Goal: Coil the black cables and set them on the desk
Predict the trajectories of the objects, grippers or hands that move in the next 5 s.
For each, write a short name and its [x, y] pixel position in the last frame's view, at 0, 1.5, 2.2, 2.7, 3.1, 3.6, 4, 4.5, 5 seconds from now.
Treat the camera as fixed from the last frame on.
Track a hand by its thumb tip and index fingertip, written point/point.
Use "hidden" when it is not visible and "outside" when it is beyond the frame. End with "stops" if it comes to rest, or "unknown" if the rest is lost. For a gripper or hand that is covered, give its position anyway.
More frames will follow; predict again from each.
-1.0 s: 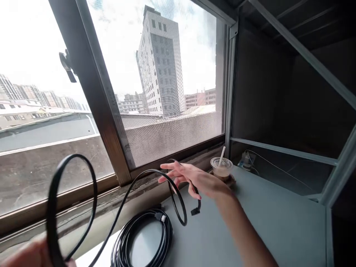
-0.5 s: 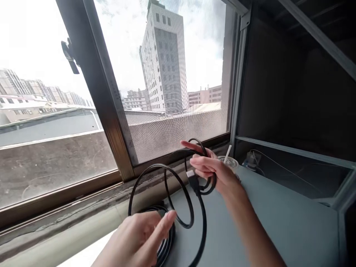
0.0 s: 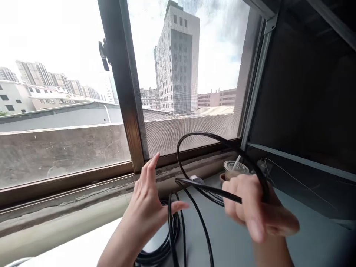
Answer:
black cable: [214, 174] [179, 160] [159, 192] [168, 197] [177, 160] [156, 191] stops
left hand: [179, 194]/[159, 153] [157, 163]/[166, 178] [151, 171]/[149, 163] [168, 182]/[162, 166] [159, 169]/[158, 172] [158, 176]/[155, 177] [150, 170]/[145, 176] [142, 173]/[138, 172] [145, 168]/[142, 171]
right hand: [278, 239]/outside [195, 160]/[193, 149] [174, 165]/[167, 157] [172, 171]/[165, 163] [192, 152]/[195, 141] [169, 172]/[174, 173] [168, 183]/[176, 185] [170, 184]/[175, 190] [167, 180]/[171, 172]

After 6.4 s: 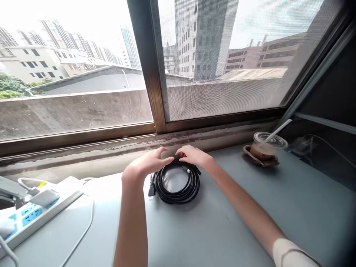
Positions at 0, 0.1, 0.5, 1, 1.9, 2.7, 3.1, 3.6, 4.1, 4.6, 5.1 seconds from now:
left hand: [174, 157]/[165, 149] [173, 159]/[165, 151] [172, 159]/[163, 152] [165, 173]/[161, 163] unknown
right hand: [181, 161]/[176, 156] [181, 160]/[176, 157] [182, 157]/[177, 156] [179, 165]/[173, 158] [186, 169]/[186, 161] [186, 167]/[185, 163] [185, 165]/[185, 164] [191, 158]/[189, 157] [193, 157]/[192, 158] [204, 148]/[198, 151] [202, 149]/[197, 151]

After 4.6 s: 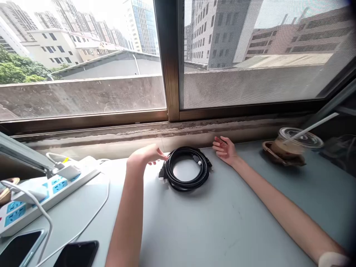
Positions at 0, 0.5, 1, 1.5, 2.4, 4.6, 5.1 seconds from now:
black cable: [187, 167] [187, 167] [187, 167] [187, 167] [187, 167] [132, 177] [104, 183]
bundle of coiled black cables: [186, 171] [186, 171] [186, 171] [186, 171] [186, 171] [126, 188] [128, 187]
left hand: [170, 160]/[164, 163] [159, 173]/[155, 173] [162, 170]/[157, 173] [163, 169]/[157, 172] [163, 168]/[156, 172] [153, 180]/[143, 179] unknown
right hand: [218, 139]/[211, 142] [216, 140]/[210, 142] [216, 139]/[212, 140] [216, 140]/[212, 139] [215, 141]/[215, 143] [201, 157]/[198, 160] [201, 157]/[198, 160]

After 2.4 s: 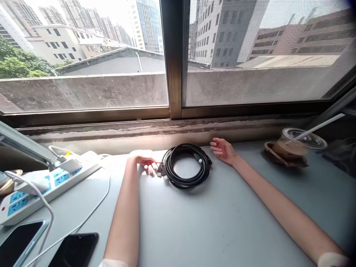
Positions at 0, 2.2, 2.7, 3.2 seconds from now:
black cable: [187, 164] [132, 173] [104, 176] hidden
bundle of coiled black cables: [186, 168] [126, 183] stops
left hand: [163, 165]/[156, 168] [153, 176]/[143, 175] unknown
right hand: [216, 140]/[216, 142] [202, 155]/[199, 158] [201, 155]/[198, 158] [197, 149]/[188, 159]

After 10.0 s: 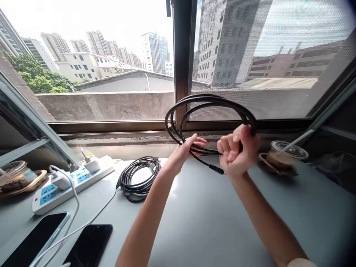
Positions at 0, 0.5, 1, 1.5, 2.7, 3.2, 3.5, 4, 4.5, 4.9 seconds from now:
black cable: [209, 125] [205, 124] [203, 136] [201, 148] [204, 151] [195, 167] [195, 175] stops
black cable: hidden hidden hidden hidden hidden hidden hidden [141, 174] [144, 172] [154, 134]
left hand: [199, 134]/[203, 143] [183, 128]/[178, 115] [193, 126]/[187, 126] [201, 133]/[192, 134] [190, 123]/[187, 127] [183, 152]/[183, 153] [182, 156]/[175, 151] [163, 165]/[157, 166] [149, 150]/[147, 152] [147, 108]/[135, 106]
right hand: [241, 125]/[232, 145] [220, 117]/[225, 111] [209, 124]/[214, 108] [197, 135]/[206, 136] [199, 128]/[197, 124] [207, 164]/[197, 157] [208, 170]/[200, 165] [197, 170]/[193, 162] [199, 176]/[193, 164] [180, 174]/[179, 162]

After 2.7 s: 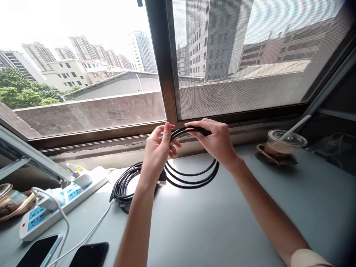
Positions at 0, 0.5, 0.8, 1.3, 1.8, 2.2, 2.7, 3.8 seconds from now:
black cable: [191, 157] [190, 170] [192, 178] [189, 179] stops
black cable: hidden hidden hidden [135, 183] [137, 181] [135, 143] [155, 131] [178, 144]
left hand: [175, 125]/[175, 130] [177, 155]/[177, 156] [176, 159]/[169, 154] [158, 170]/[151, 172] [141, 156]/[139, 159] [121, 116]/[107, 114] [141, 118]/[133, 116] [156, 131]/[164, 121]
right hand: [187, 130]/[186, 125] [204, 165]/[193, 158] [205, 170]/[197, 166] [192, 173]/[188, 163] [194, 180]/[188, 167] [172, 182]/[172, 167] [184, 143]/[181, 149] [189, 137]/[188, 143]

